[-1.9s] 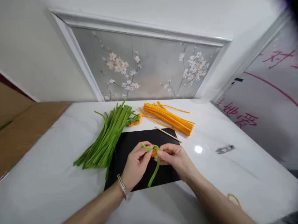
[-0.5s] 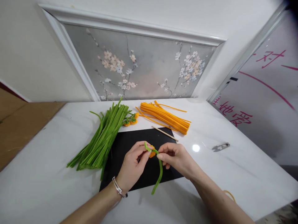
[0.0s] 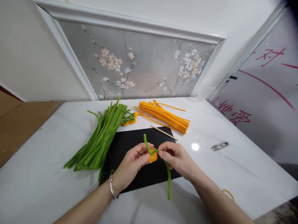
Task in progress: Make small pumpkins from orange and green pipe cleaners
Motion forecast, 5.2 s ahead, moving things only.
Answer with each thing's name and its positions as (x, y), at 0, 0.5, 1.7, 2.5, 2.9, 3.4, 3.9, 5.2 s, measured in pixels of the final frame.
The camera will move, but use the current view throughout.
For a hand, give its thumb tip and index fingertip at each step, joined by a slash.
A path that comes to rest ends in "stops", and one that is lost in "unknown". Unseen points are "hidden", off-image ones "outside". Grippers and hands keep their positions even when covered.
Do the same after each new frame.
orange pipe cleaner pumpkin with green stem: (153, 156) (149, 151) (147, 153) (143, 153) (145, 158) (148, 161) (150, 162) (143, 156)
left hand: (152, 154)/(154, 148) (153, 154)/(155, 145) (152, 154)/(152, 154) (148, 162)/(146, 154) (147, 154)/(148, 158) (149, 165)/(152, 165) (150, 161)/(153, 162) (151, 155)/(148, 157)
right hand: (158, 151)/(159, 155) (158, 152)/(159, 156) (162, 152)/(154, 152) (162, 159)/(159, 165) (165, 156)/(160, 156) (162, 158)/(160, 163) (162, 156)/(159, 163) (161, 156)/(153, 153)

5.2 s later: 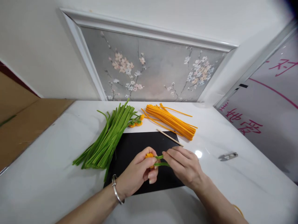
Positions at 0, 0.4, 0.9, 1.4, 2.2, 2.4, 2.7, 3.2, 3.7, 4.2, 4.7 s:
orange pipe cleaner pumpkin with green stem: (151, 159) (152, 166) (153, 172) (156, 166) (158, 159) (159, 161) (158, 161) (158, 161) (156, 162) (159, 161) (154, 154)
left hand: (159, 158)/(155, 160) (157, 156)/(158, 165) (161, 162)/(158, 167) (160, 157)/(162, 162) (161, 159)/(162, 156) (161, 161)/(162, 157) (160, 157)/(161, 157) (160, 158)/(162, 156) (157, 152)/(157, 153) (160, 157)/(161, 157) (154, 149)/(151, 150)
right hand: (168, 161)/(161, 156) (164, 165)/(161, 165) (167, 161)/(163, 165) (168, 161)/(164, 163) (168, 162)/(164, 161) (169, 161)/(164, 162) (168, 162)/(163, 165) (166, 163)/(164, 164) (166, 163)/(164, 168) (166, 160)/(161, 158) (161, 165)/(160, 171)

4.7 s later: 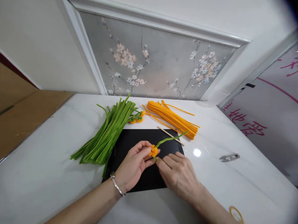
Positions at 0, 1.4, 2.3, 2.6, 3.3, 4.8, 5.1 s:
orange pipe cleaner pumpkin with green stem: (154, 152) (157, 158) (157, 161) (159, 160) (160, 161) (162, 162) (162, 163)
left hand: (154, 147)/(151, 148) (160, 160)/(162, 154) (159, 167)/(160, 160) (158, 163)/(156, 157) (159, 163)/(157, 159) (162, 160)/(162, 159) (163, 160)/(161, 157)
right hand: (160, 164)/(159, 169) (167, 165)/(168, 173) (170, 166)/(171, 176) (166, 162)/(165, 163) (165, 162)/(162, 164) (164, 153)/(167, 158) (161, 156)/(165, 159)

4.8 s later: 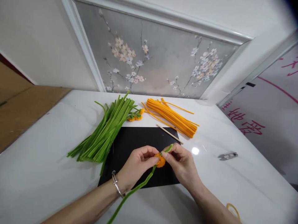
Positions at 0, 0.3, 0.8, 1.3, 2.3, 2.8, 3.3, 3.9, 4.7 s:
orange pipe cleaner pumpkin with green stem: (160, 161) (160, 162) (161, 164) (161, 165) (162, 163) (159, 157) (151, 154) (151, 153) (156, 154)
left hand: (161, 158)/(160, 157) (161, 158)/(160, 155) (162, 159)/(160, 159) (162, 160)/(160, 159) (163, 160)/(159, 158) (161, 157)/(161, 150) (158, 159)/(157, 154) (158, 157)/(158, 154) (156, 148)/(158, 151)
right hand: (163, 152)/(166, 157) (160, 154)/(163, 157) (160, 152)/(163, 159) (162, 157)/(165, 158) (163, 151)/(164, 153) (165, 145)/(163, 147) (157, 164)/(166, 174) (165, 170)/(175, 179) (156, 157)/(157, 149)

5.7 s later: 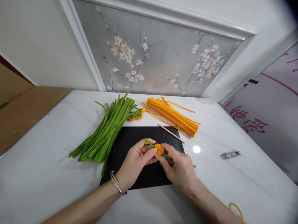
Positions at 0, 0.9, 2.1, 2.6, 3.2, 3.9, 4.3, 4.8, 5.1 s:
orange pipe cleaner pumpkin with green stem: (159, 150) (159, 156) (156, 151) (158, 154) (157, 153) (154, 157) (155, 154) stops
left hand: (156, 148)/(156, 145) (164, 161)/(163, 155) (157, 148)/(157, 147) (159, 153)/(159, 144) (158, 154)/(162, 144) (157, 160)/(167, 147) (162, 161)/(164, 146) (162, 158)/(165, 149) (160, 156)/(161, 142)
right hand: (160, 155)/(160, 147) (160, 155)/(158, 154) (162, 158)/(154, 160) (169, 152)/(163, 154) (169, 156)/(160, 157) (164, 156)/(160, 159) (167, 154)/(160, 154) (162, 158)/(159, 159) (163, 155)/(159, 156)

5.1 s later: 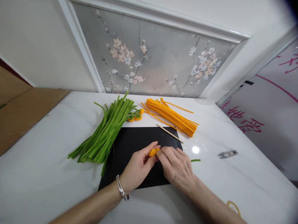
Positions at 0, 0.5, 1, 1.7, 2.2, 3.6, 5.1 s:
thin wooden stick: (170, 134) (170, 134) (169, 132) (169, 131) (169, 128) (171, 125) (171, 125)
left hand: (159, 156)/(160, 142) (152, 157)/(156, 139) (156, 157)/(155, 137) (157, 157)/(153, 150) (158, 157)/(158, 152) (158, 157)/(155, 155) (155, 161)/(163, 155)
right hand: (162, 155)/(158, 156) (160, 159)/(158, 151) (166, 152)/(159, 151) (165, 153)/(159, 147) (161, 155)/(158, 152) (168, 149)/(161, 153) (164, 154)/(160, 155)

